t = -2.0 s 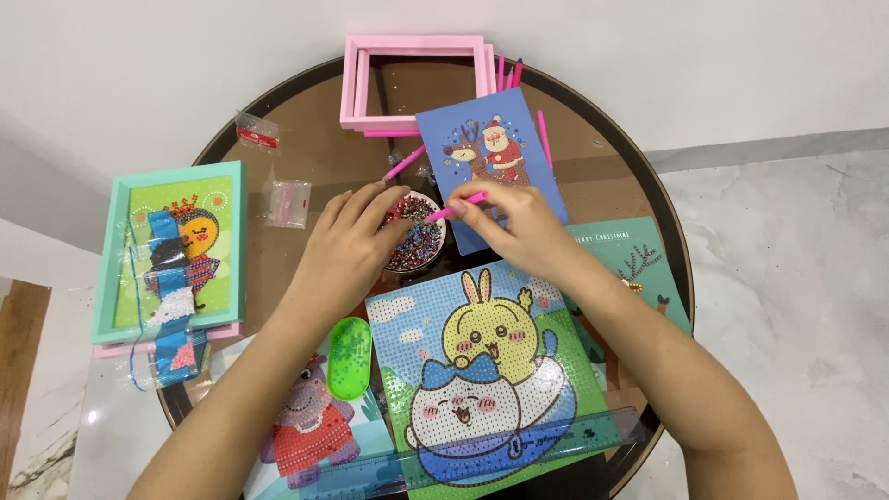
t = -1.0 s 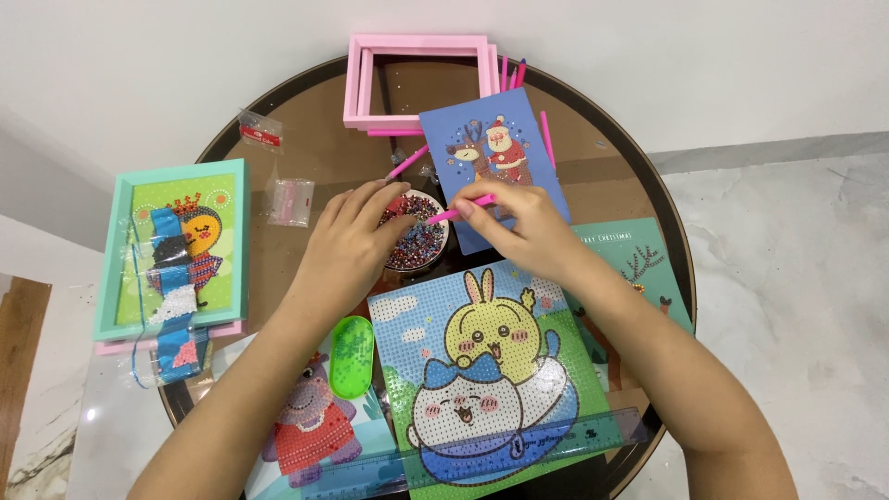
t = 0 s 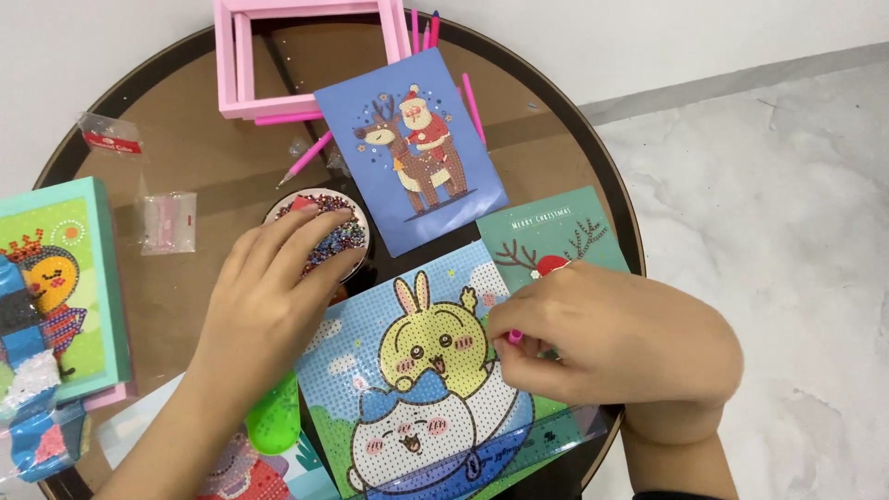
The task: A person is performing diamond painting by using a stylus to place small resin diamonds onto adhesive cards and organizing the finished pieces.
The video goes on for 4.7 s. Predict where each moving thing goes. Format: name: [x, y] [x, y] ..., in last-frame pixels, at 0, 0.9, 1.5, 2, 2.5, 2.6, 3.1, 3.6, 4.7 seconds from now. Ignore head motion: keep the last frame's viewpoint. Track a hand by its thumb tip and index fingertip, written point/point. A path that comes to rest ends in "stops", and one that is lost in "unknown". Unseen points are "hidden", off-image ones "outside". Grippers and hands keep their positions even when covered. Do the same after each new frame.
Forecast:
pink diamond painting stylus: [513, 337] [504, 327] [504, 354] [509, 338] [478, 321] [456, 304] [432, 250] [476, 150] [460, 152]
left hand: [321, 265]/[354, 249] [332, 265]/[354, 253] [340, 275]/[365, 260] [401, 341]/[413, 335] [404, 342]/[417, 309] [396, 332]/[406, 303] [329, 266]/[355, 260] [329, 262]/[348, 252] [330, 262]/[346, 251]
right hand: [512, 342]/[561, 352] [489, 329]/[553, 341] [493, 359]/[524, 370] [501, 341]/[557, 349] [465, 332]/[451, 333] [445, 320]/[426, 318] [427, 245]/[415, 257] [480, 140]/[469, 160] [459, 143]/[442, 164]

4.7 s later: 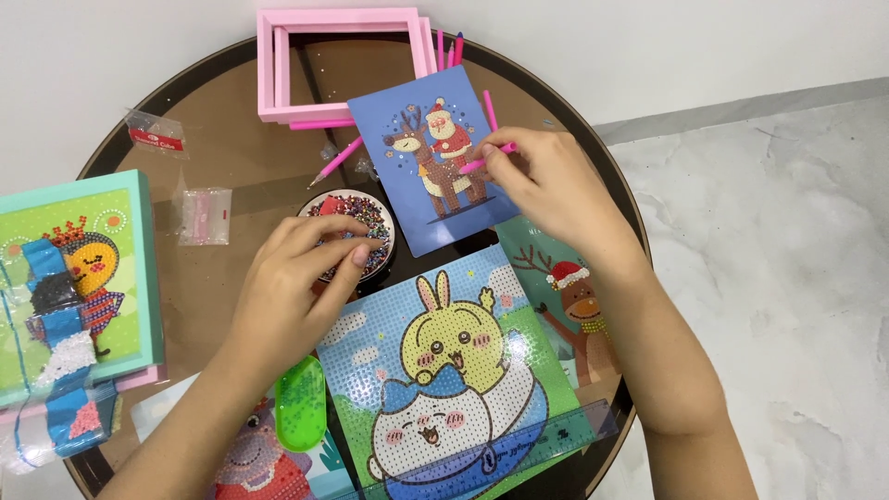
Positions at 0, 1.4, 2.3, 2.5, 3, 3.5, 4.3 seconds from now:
pink diamond painting stylus: [488, 158] [551, 104] [541, 128] [580, 73] [508, 131] [515, 211] [518, 217]
blue Santa and reindeer card: [433, 158] [433, 158] [444, 159] [452, 105] [330, 233] [358, 275] [354, 284]
left hand: [364, 254]/[377, 246] [355, 255]/[372, 245] [347, 239]/[361, 237] [337, 241]/[352, 231] [323, 299]/[330, 301] [350, 351]/[358, 318] [352, 360]/[358, 320]
right hand: [488, 150]/[469, 169] [569, 80]/[536, 98] [509, 166]/[526, 138] [524, 129]/[568, 107] [484, 248]/[541, 223] [483, 311]/[558, 284] [484, 317]/[559, 287]

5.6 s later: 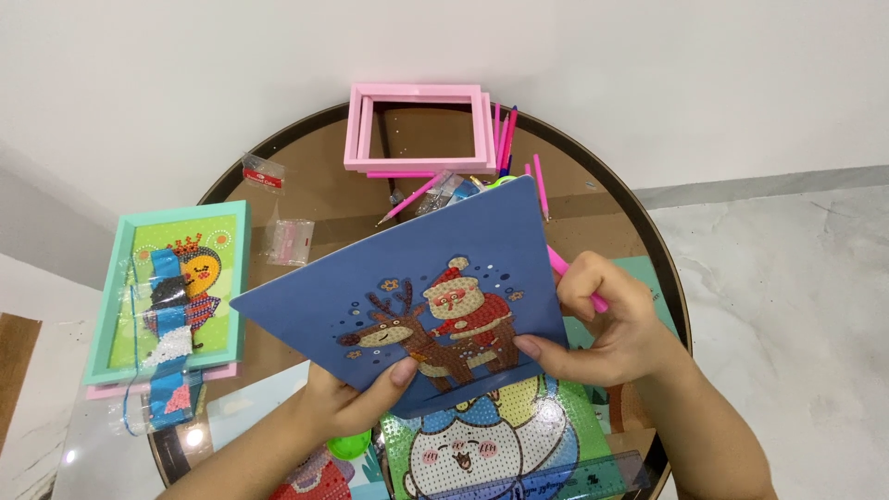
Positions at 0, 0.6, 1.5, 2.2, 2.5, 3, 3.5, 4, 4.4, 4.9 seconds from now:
pink diamond painting stylus: [558, 262] [556, 263] [542, 222] [530, 206] [529, 207] [539, 195] [560, 257] [477, 265] stops
blue Santa and reindeer card: [418, 299] [417, 297] [415, 288] [415, 275] [415, 273] [407, 259] [389, 231] [415, 218] [432, 223] [438, 229]
left hand: [409, 366]/[418, 332] [409, 363]/[418, 335] [413, 352]/[413, 331] [416, 339]/[417, 311] [416, 338]/[420, 315] [407, 324]/[410, 317] [392, 279]/[386, 314] [375, 269]/[384, 246] [382, 277]/[400, 242] [388, 280]/[405, 246]
right hand: [524, 342]/[590, 321] [526, 342]/[590, 325] [507, 317]/[571, 300] [483, 311]/[544, 289] [480, 311]/[541, 286] [483, 309]/[541, 280] [623, 240]/[547, 232] [493, 274]/[467, 260] [482, 270]/[462, 254] [484, 266]/[464, 250]

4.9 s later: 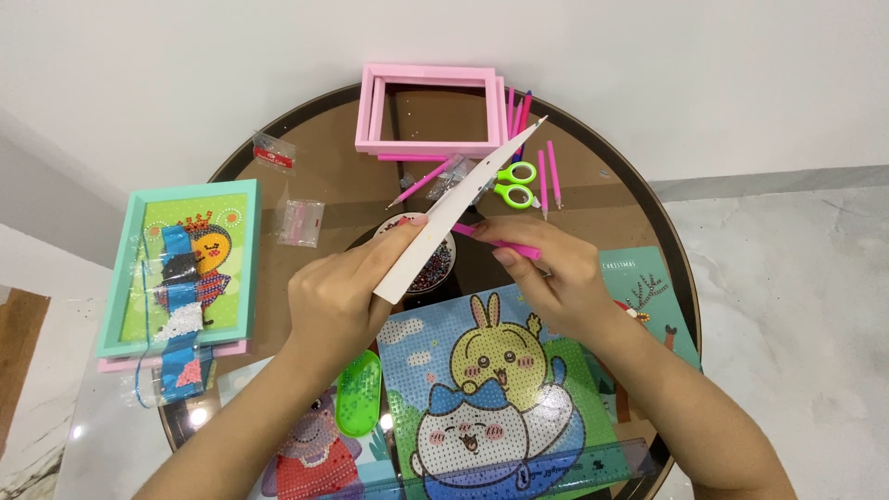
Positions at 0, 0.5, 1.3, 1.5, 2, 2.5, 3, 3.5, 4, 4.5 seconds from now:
pink diamond painting stylus: [493, 242] [502, 243] [503, 248] [498, 252] [471, 239] [515, 229] [544, 210] [617, 159] [596, 169] [882, 392]
blue Santa and reindeer card: [453, 211] [455, 218] [458, 224] [454, 220] [361, 162] [337, 154] [384, 186] [507, 135] [487, 189] [487, 189]
left hand: [402, 262]/[419, 227] [401, 261]/[421, 229] [405, 262]/[425, 231] [405, 263]/[422, 230] [366, 231]/[359, 273] [358, 216]/[349, 255] [355, 216]/[359, 219] [356, 222]/[352, 188] [373, 232]/[371, 207] [373, 243]/[368, 203]
right hand: [499, 249]/[480, 233] [499, 249]/[482, 234] [489, 249]/[475, 234] [485, 252]/[469, 236] [471, 245]/[457, 235] [519, 215]/[495, 225] [491, 234]/[533, 226] [596, 160]/[611, 162] [542, 190]/[587, 176] [777, 351]/[855, 407]

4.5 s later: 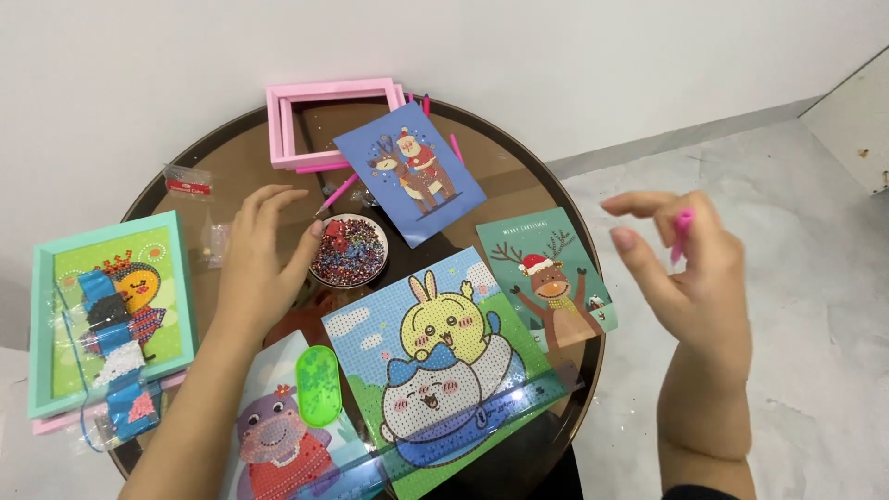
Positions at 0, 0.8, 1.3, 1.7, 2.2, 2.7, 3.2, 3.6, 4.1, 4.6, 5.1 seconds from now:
pink diamond painting stylus: [681, 236] [607, 273] [424, 199] [387, 212] [384, 217] [382, 219] [382, 221] [382, 222] [385, 217] [382, 223] [380, 223]
left hand: [317, 228]/[304, 195] [321, 238]/[322, 208] [325, 252]/[336, 235] [344, 264]/[357, 240] [356, 260]/[360, 237] [357, 259]/[362, 238] unknown
right hand: [622, 229]/[670, 251] [576, 285]/[587, 252] [424, 173]/[404, 200] [393, 198]/[385, 209] [386, 212]/[376, 216] [387, 215]/[373, 217] stops

